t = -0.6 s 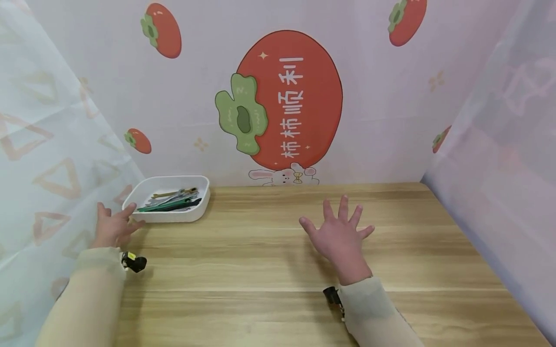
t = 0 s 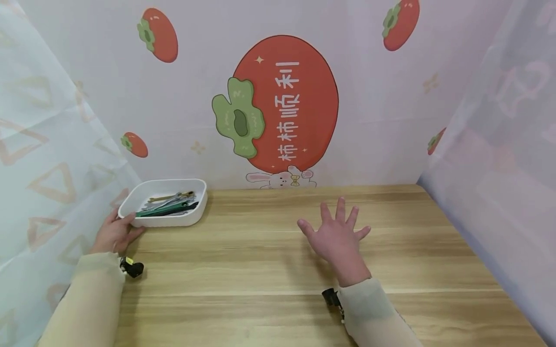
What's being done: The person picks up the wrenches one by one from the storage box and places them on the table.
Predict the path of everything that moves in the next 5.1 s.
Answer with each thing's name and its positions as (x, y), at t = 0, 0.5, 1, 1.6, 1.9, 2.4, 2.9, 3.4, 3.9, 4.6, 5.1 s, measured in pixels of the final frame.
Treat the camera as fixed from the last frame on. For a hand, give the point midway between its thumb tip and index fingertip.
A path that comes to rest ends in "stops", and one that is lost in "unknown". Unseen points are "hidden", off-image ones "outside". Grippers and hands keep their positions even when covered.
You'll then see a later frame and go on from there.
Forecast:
white plastic storage box: (163, 203) (170, 205) (183, 209) (203, 215) (216, 220) (244, 233) (247, 233) (259, 237) (277, 246) (284, 249) (283, 249)
black wrench: (175, 210) (181, 211) (194, 216) (213, 223) (225, 229) (251, 241) (254, 242) (265, 247) (282, 256) (286, 259) (286, 259)
green wrench: (162, 209) (168, 211) (180, 215) (197, 221) (210, 228) (236, 241) (239, 241) (249, 245) (265, 253) (271, 256) (271, 256)
red wrench: hidden hidden hidden hidden (232, 235) (260, 249) (263, 250) (273, 255) (288, 266) (292, 270) (292, 270)
left hand: (129, 204) (132, 209) (147, 213) (165, 225) (178, 232) (204, 243) (208, 238) (220, 243) (238, 251) (245, 255) (244, 254)

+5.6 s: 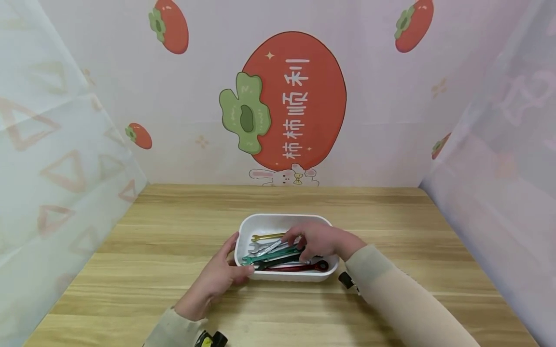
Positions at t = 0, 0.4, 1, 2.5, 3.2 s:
black wrench: (287, 259) (287, 261) (287, 257) (319, 223) (378, 234)
right hand: (291, 253) (296, 259) (299, 258) (317, 216) (377, 227)

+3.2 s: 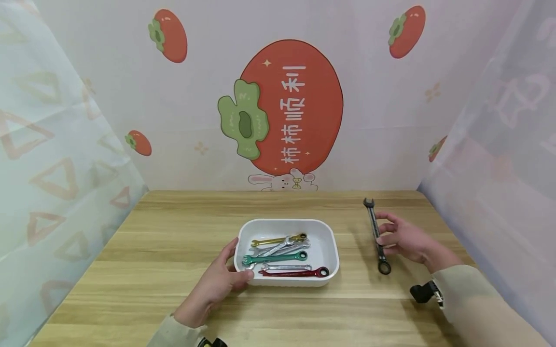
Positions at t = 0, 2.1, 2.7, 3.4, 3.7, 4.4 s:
black wrench: (376, 236) (443, 259) (438, 257) stops
right hand: (376, 230) (433, 240) (347, 203) (278, 252) (277, 246) (280, 242)

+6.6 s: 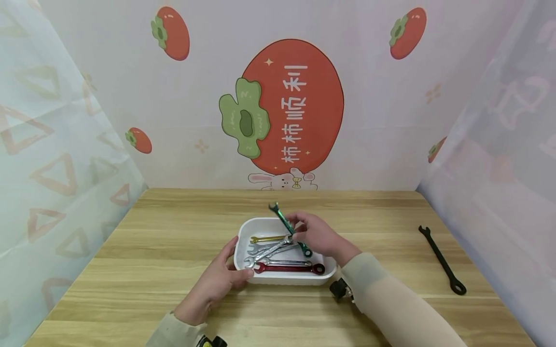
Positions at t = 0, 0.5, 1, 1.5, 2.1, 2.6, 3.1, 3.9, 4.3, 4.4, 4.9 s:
green wrench: (291, 229) (302, 221) (334, 219) (374, 233) (414, 255) (426, 260) (430, 261) stops
right hand: (288, 230) (302, 216) (334, 213) (375, 228) (415, 248) (428, 252) (426, 249) (337, 216) (286, 243) (283, 244) (282, 261)

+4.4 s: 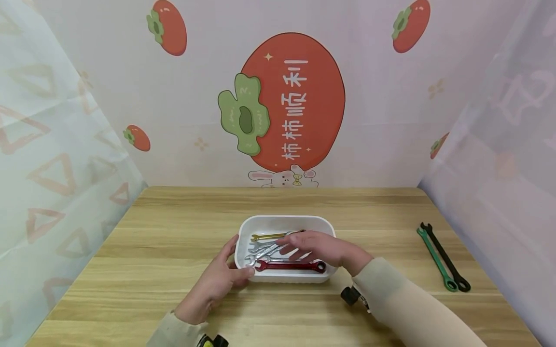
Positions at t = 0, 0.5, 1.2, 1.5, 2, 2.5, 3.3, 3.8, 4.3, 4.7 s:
red wrench: (291, 266) (290, 266) (290, 267) (290, 267) (290, 264) (290, 263) (298, 238) (308, 226) (341, 224) (380, 239)
right hand: (284, 243) (283, 260) (283, 265) (284, 264) (287, 260) (287, 259) (293, 234) (305, 219) (338, 217) (378, 231)

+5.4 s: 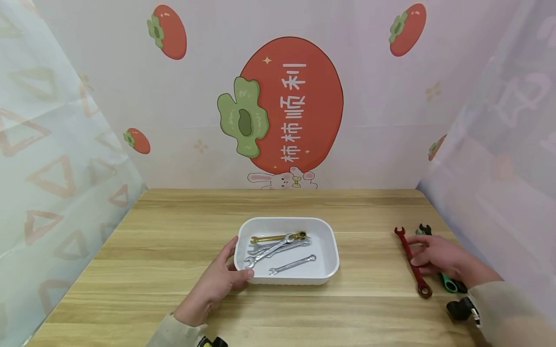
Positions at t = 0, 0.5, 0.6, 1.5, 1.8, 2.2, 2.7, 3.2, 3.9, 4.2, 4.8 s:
red wrench: (413, 261) (418, 263) (418, 263) (425, 259) stops
small silver wrench: (292, 264) (292, 264) (292, 264) (292, 264) (292, 264) (292, 264) (292, 264) (292, 264) (292, 264) (292, 261) (299, 234)
right hand: (411, 253) (420, 251) (418, 250) (414, 241) (377, 221) (304, 228) (281, 245) (287, 261) (290, 261) (289, 260) (295, 231)

